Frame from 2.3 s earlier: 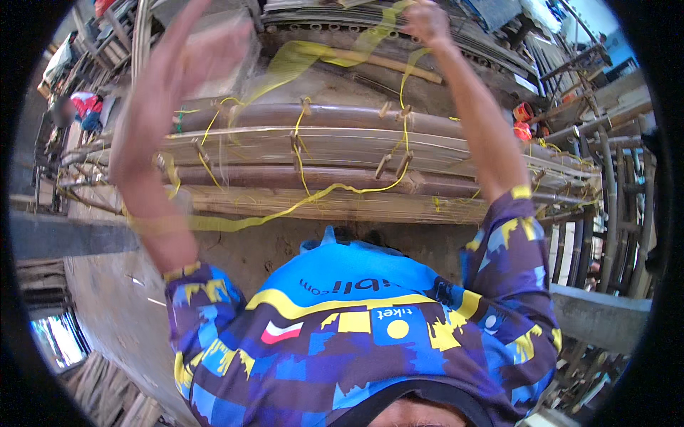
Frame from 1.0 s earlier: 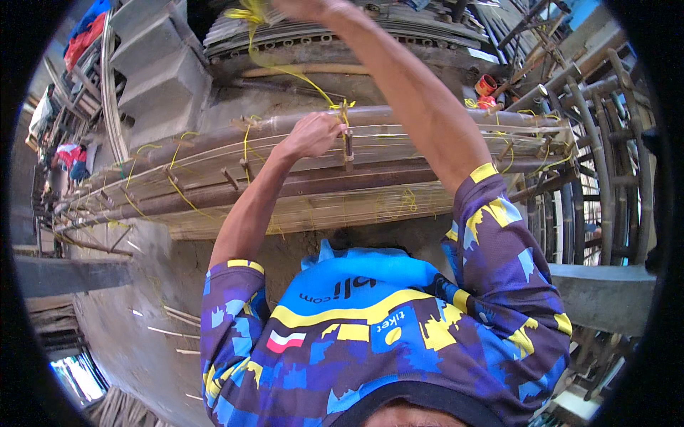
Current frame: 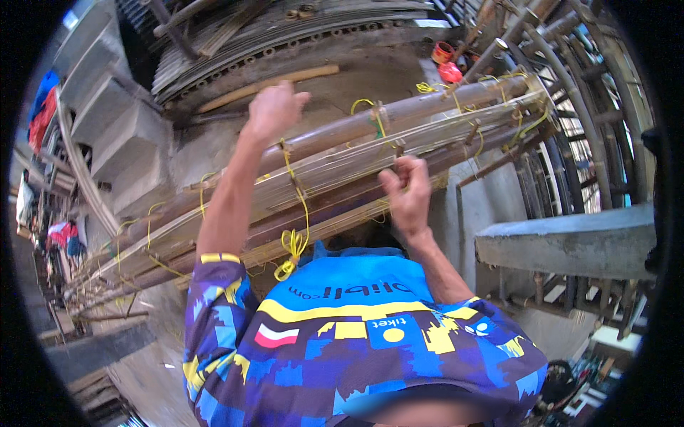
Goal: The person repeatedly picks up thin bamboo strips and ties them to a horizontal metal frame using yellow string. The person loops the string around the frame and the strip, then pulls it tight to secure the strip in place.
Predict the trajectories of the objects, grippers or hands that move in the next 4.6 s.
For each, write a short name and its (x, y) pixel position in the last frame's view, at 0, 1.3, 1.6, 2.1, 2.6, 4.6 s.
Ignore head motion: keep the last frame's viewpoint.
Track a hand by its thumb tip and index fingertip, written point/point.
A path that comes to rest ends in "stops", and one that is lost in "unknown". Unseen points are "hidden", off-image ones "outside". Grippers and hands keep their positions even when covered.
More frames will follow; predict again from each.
yellow string: (378, 120) (365, 159) (422, 161) (394, 137) stops
yellow string: (466, 115) (466, 115) (466, 115) (461, 123) (483, 106) (472, 129)
left hand: (311, 94)/(293, 100) (340, 102)/(340, 108) (269, 39)/(249, 34) (442, 123)/(434, 122) (450, 117)/(439, 120) outside
right hand: (383, 170)/(395, 164) (376, 221)/(375, 212) (504, 160)/(499, 161) (459, 145)/(465, 146) (448, 44)/(429, 41) (530, 146)/(525, 153)

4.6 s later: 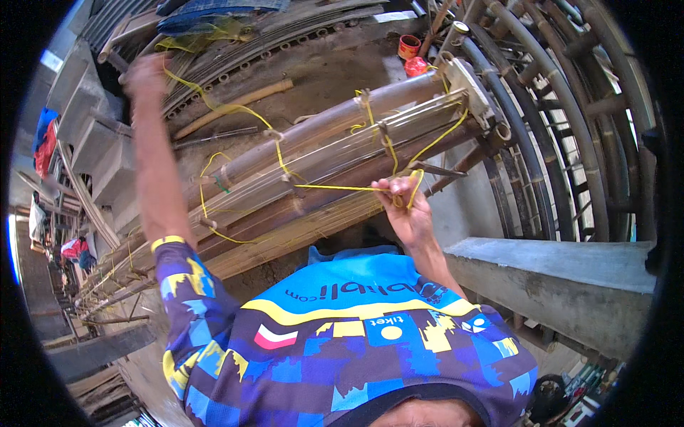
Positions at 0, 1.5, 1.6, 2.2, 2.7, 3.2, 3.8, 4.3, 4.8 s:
yellow string: (294, 181) (384, 110) stops
yellow string: (383, 133) (361, 98) (345, 141) (401, 134) hidden hidden hidden hidden hidden
yellow string: (449, 128) (449, 128) (449, 128) (449, 128) (449, 128) (467, 112) (444, 89) (472, 65) (435, 74)
left hand: (160, 64)/(165, 59) (360, 124)/(352, 135) (360, 127)/(355, 134) (324, 62)/(330, 67) (416, 90)/(410, 88) (435, 109)/(432, 105) (434, 99)/(420, 109) (465, 66)/(453, 69) (406, 66)/(399, 72)
right hand: (424, 178)/(407, 193) (328, 51)/(332, 65) (355, 130)/(361, 133) (507, 150)/(502, 155) (470, 134)/(467, 148) (473, 50)/(477, 70) (405, 34)/(405, 44) (482, 73)/(477, 89) (488, 63)/(484, 78)

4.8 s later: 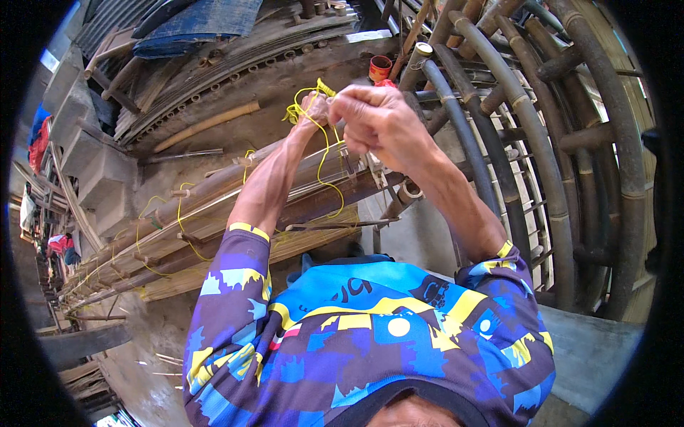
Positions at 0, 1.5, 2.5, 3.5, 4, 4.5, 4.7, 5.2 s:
yellow string: (321, 126) (319, 112) (281, 74) (339, 124) (341, 134) (339, 141) (358, 173) (371, 170)
left hand: (334, 102)/(328, 109) (349, 159)/(348, 159) (348, 168)/(344, 169) (343, 172)/(340, 174) (320, 117)/(321, 118) (271, 101)/(274, 97) (337, 163)/(339, 160) (343, 156)/(339, 157)
right hand: (340, 120)/(338, 141) (324, 92)/(324, 99) (307, 68)/(307, 71) (315, 95)/(319, 100) (358, 52)/(357, 49) (349, 201)/(364, 201) (355, 195)/(361, 198) (350, 108)/(357, 139)

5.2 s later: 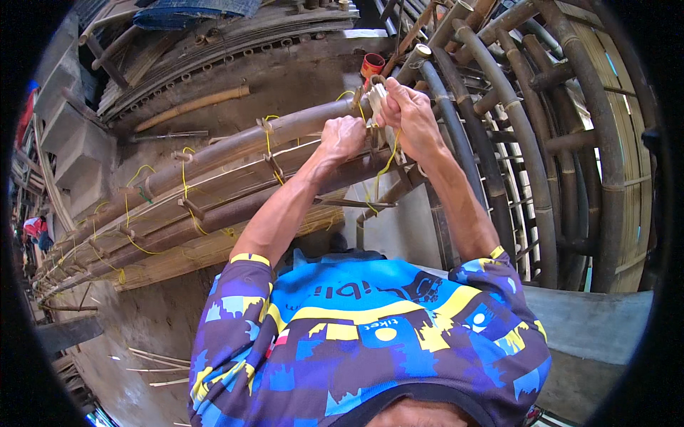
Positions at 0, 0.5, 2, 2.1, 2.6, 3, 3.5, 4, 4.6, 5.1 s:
yellow string: (186, 194) (186, 194) (186, 194) (186, 194) (186, 194) (202, 188) (247, 243) (238, 269) (229, 246) (232, 249)
yellow string: (270, 155) (270, 155) (268, 134) (272, 141) (275, 163) stops
yellow string: (391, 147) (370, 145) (358, 151) stops
left hand: (358, 136)/(352, 137) (355, 138)/(352, 136) (274, 166)/(271, 169) (274, 166)/(271, 168) (238, 170)/(240, 160) (192, 193)/(195, 177) (255, 285)/(257, 272) (253, 287)/(266, 281) (258, 276)/(267, 276) (223, 268)/(227, 269)
right hand: (391, 82)/(393, 111) (345, 187)/(358, 192) (249, 65)/(244, 84) (239, 80)/(236, 93) (238, 86)/(245, 75) (211, 221)/(222, 215) (269, 293)/(275, 295) (285, 309)/(286, 298) (260, 302)/(258, 295) (435, 304)/(425, 308)

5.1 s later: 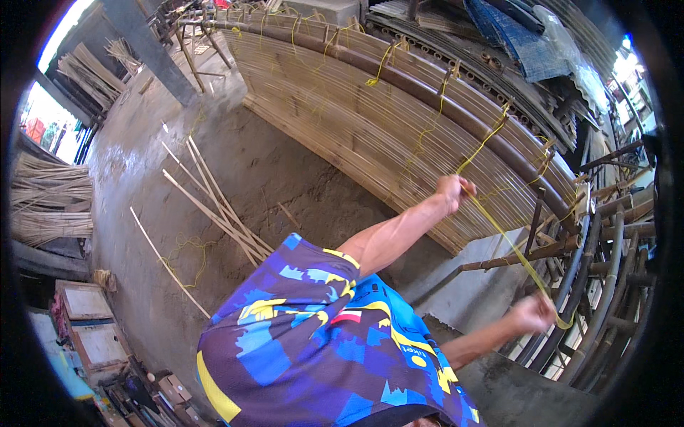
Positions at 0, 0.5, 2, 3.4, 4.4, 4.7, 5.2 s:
yellow string with bundled end: (381, 66) (381, 66) (353, 75) (250, 19) stops
yellow string: (468, 176) (426, 169) (310, 30) stops
small rubber band: hidden hidden hidden (290, 198) (220, 115) (210, 70) (213, 49)
left hand: (457, 176)/(463, 179) (360, 188)/(350, 190) (337, 72)/(340, 78) (289, 196)/(294, 195) (191, 112)/(211, 101) (194, 74)/(200, 69) (211, 50)/(215, 49)
right hand: (553, 310)/(549, 307) (556, 316)/(558, 310) (370, 207)/(375, 209) (289, 193)/(289, 193) (230, 115)/(229, 115) (216, 70)/(217, 71) (215, 46)/(216, 49)

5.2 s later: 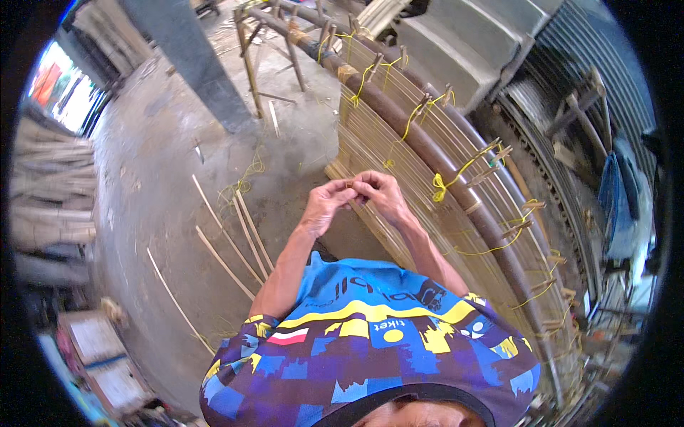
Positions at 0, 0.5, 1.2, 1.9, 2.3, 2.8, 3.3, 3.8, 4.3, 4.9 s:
yellow string: (408, 126) (408, 126) (408, 126) (408, 126) (408, 126) (401, 130) (398, 140) (407, 184) (410, 124) (410, 124)
yellow string: (363, 80) (363, 80) (356, 79) (349, 90) (365, 72) stops
small rubber band: (351, 186) (345, 139) hidden hidden hidden hidden hidden hidden (404, 261) (323, 150)
left hand: (344, 186)/(349, 178) (330, 113)/(341, 109) (362, 114)/(365, 119) (327, 123)/(332, 126) (384, 163)/(385, 152) (400, 193)/(396, 207) (393, 198)/(397, 211) (375, 284)/(366, 290) (407, 254)/(406, 264) (316, 133)/(317, 141)
right hand: (358, 187)/(357, 190) (354, 143)/(352, 146) (367, 118)/(370, 119) (424, 272)/(422, 270) (374, 236)/(376, 233) (386, 195)/(392, 197) (392, 215)/(392, 215) (369, 393)/(369, 393) (407, 265)/(406, 263) (329, 160)/(332, 163)

